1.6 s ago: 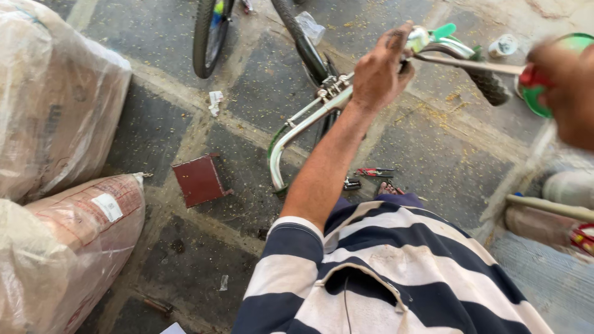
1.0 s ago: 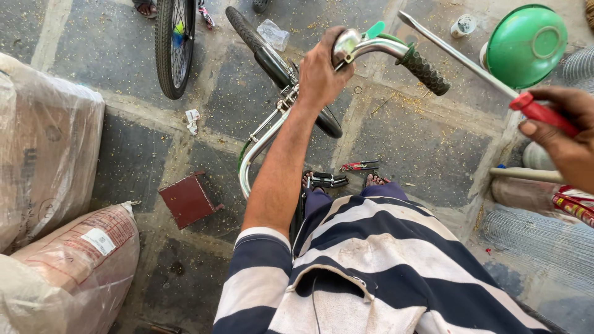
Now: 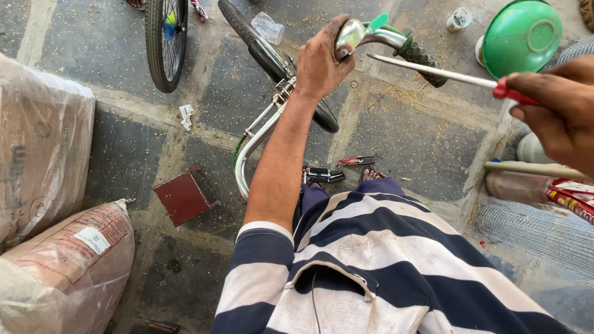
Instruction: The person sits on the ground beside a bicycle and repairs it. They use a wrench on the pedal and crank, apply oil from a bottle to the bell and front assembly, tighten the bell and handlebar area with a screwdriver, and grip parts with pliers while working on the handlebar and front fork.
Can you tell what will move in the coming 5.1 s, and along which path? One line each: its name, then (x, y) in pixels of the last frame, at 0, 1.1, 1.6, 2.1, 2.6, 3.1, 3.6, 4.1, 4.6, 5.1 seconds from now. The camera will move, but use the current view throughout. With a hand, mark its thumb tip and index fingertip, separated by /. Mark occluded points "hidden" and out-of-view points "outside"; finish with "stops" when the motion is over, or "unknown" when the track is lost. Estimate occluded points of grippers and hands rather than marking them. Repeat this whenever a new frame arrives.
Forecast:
long red-handled screwdriver: (473, 81) (421, 59) (421, 60) (439, 41) (426, 53) (412, 67) (428, 73) (399, 126) (274, 139) (290, 151)
dark green bicycle with bright green seat: (282, 108) (285, 105) (285, 105) (287, 105) (286, 104) (288, 102) (293, 102) (293, 102) (299, 106) (299, 103)
left hand: (352, 54)/(345, 16) (352, 50)/(348, 14) (356, 49)/(349, 11) (358, 42)/outside (358, 45)/(349, 10) (359, 50)/(353, 12) (359, 58)/(351, 13) (357, 137)/(358, 119) (259, 177)/(253, 173) (264, 179)/(257, 175)
right hand: (518, 107)/(506, 81) (460, 79)/(458, 57) (468, 76)/(464, 59) (460, 45)/(465, 50) (457, 58)/(457, 58) (464, 82)/(455, 57) (473, 103)/(466, 81) (435, 126)/(426, 101) (385, 10)/(382, 24) (377, 16)/(381, 34)

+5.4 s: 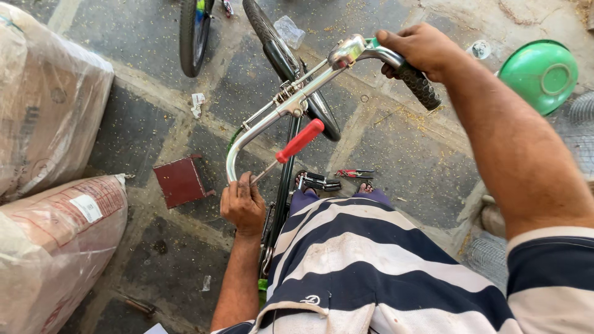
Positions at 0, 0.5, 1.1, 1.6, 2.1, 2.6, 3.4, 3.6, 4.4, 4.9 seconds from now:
long red-handled screwdriver: (283, 156) (285, 150) (407, 126) (401, 93) (402, 80) (400, 80) (407, 76) (413, 74) (341, 67) (361, 77)
dark green bicycle with bright green seat: (295, 106) (296, 107) (270, 111) (284, 104) (290, 107) (290, 109) (288, 108) (287, 109) (248, 99) (248, 99)
chrome bicycle bell with green lever: (348, 50) (348, 50) (329, 57) (344, 50) (355, 50) (360, 52) (360, 49) (359, 50) (342, 51) (342, 51)
left hand: (251, 175)/(247, 170) (254, 175)/(249, 169) (336, 129)/(318, 91) (365, 66)/(348, 30) (368, 62)/(354, 28) (381, 71)/(358, 35) (375, 65)/(354, 28) (377, 66)/(352, 29) (432, 131)/(396, 70) (479, 126)/(483, 104)
right hand: (377, 37)/(382, 56) (375, 37)/(386, 54) (438, 152)/(438, 134) (443, 117)/(421, 98) (452, 110)/(420, 85) (422, 104)/(404, 87) (451, 100)/(424, 83) (443, 99)/(432, 81) (360, 189)/(338, 65) (356, 174)/(346, 64)

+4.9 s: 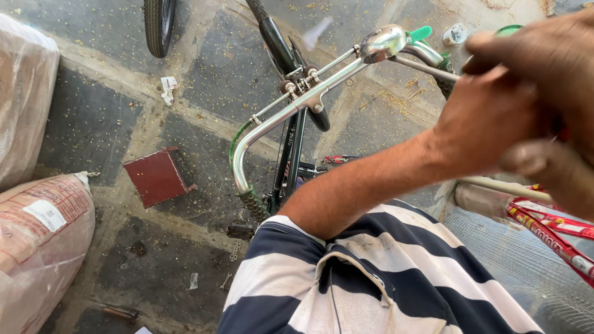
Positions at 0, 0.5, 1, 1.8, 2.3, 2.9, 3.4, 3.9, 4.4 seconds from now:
long red-handled screwdriver: (444, 74) (459, 69) (515, 83) (500, 81) (501, 99) (389, 93) (264, 136) (266, 136) (436, 144)
dark green bicycle with bright green seat: (311, 100) (311, 100) (310, 97) (307, 94) (308, 97) (302, 143) (316, 88) (318, 89) (316, 101)
left hand: (567, 131)/(568, 106) (586, 115)/(585, 65) outside (570, 94)/(571, 58) (573, 125)/(579, 73) (471, 121)/(434, 109) (318, 96)/(300, 75) (317, 98)/(298, 74) (425, 171)/(449, 91)
right hand: (477, 197)/(468, 64) (486, 155)/(509, 41) (422, 77)/(447, 46) (418, 72)/(440, 50) (416, 72)/(435, 56) (415, 62)/(429, 57) (404, 17)/(406, 32) (398, 16)/(410, 33) (486, 144)/(478, 127)

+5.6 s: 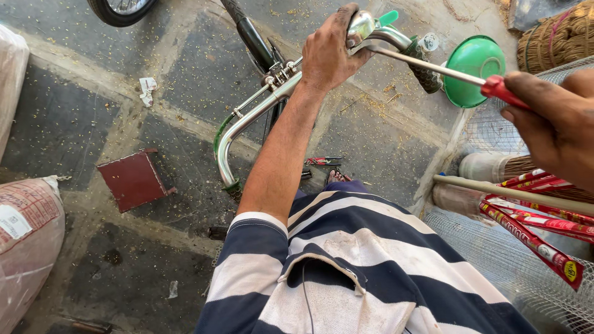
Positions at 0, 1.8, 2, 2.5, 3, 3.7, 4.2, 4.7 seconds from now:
long red-handled screwdriver: (469, 79) (494, 85) (523, 74) (457, 185) (451, 154) (442, 196) (445, 191) (446, 187)
dark green bicycle with bright green seat: (288, 89) (290, 91) (284, 91) (281, 161) (280, 199) (263, 191) (254, 199) (268, 202)
chrome bicycle bell with green lever: (360, 28) (430, 153) stops
left hand: (375, 51)/(355, 6) (383, 55)/(350, 22) (408, 65)/(374, 59) (387, 139)/(379, 145) (394, 191)/(375, 188) (394, 135)/(381, 143) (397, 136)/(379, 135) (378, 203)/(369, 197)
right hand: (511, 107)/(509, 79) (498, 146)/(508, 122) (498, 176)/(508, 162) (465, 193)/(464, 189) (461, 164)/(462, 157) (444, 200)/(446, 193) (446, 195)/(447, 186) (450, 191)/(450, 180)

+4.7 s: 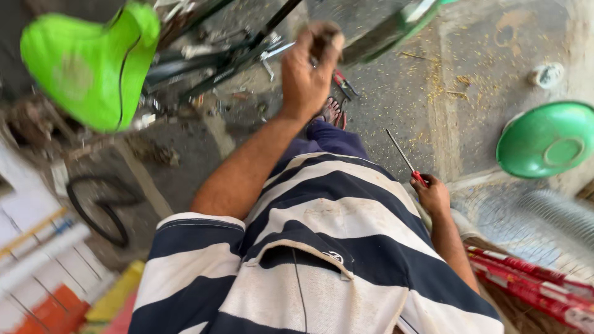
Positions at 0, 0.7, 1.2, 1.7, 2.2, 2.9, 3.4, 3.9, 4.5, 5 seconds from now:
long red-handled screwdriver: (411, 169) (288, 186) (301, 181) (261, 141) stops
red-handled combination pliers: hidden hidden (315, 129) (312, 123) (342, 127) (476, 37) outside outside outside outside
dark green bicycle with bright green seat: (227, 46) (227, 46) (227, 46) (227, 46) (227, 46) (227, 46) outside outside outside outside
left hand: (340, 42)/(338, 35) (293, 170)/(306, 170) (299, 170)/(303, 171) (266, 150)/(265, 151) (325, 150)/(324, 153) (323, 81)/(320, 74) outside outside (414, 18)/outside (419, 13)/outside
right hand: (410, 177)/(421, 172) (332, 200)/(333, 183) (363, 157)/(371, 149) (313, 115)/(316, 115) (351, 130)/(357, 127) (452, 71)/(447, 65) (434, 27)/outside (427, 34)/(435, 1) (445, 20)/outside outside

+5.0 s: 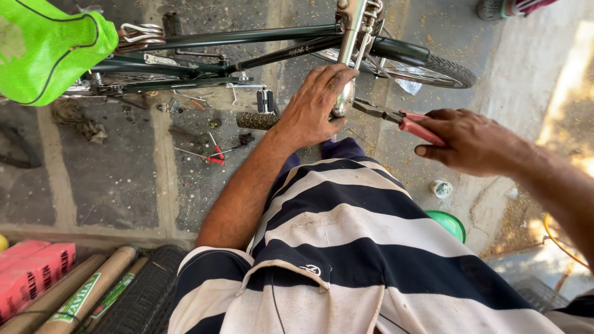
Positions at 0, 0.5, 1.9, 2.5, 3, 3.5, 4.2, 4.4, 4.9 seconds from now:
red-handled combination pliers: (399, 119) (403, 103) (417, 116) (402, 115) (400, 123) (396, 121) (396, 119) (400, 110) (395, 120)
chrome bicycle bell with green lever: (343, 97) (349, 96) (352, 83) (348, 78) (340, 93) stops
left hand: (342, 123)/(354, 70) (348, 121)/(359, 67) (360, 96)/(350, 92) (354, 91)/(349, 83) (344, 111)/(353, 78) stops
right hand: (419, 152)/(416, 128) (446, 130)/(452, 111) (416, 150)/(426, 140) (396, 148)/(399, 145) (413, 151)/(413, 131) (414, 151)/(409, 120) (407, 149)/(402, 128) (422, 130)/(423, 102) (407, 154)/(404, 134)

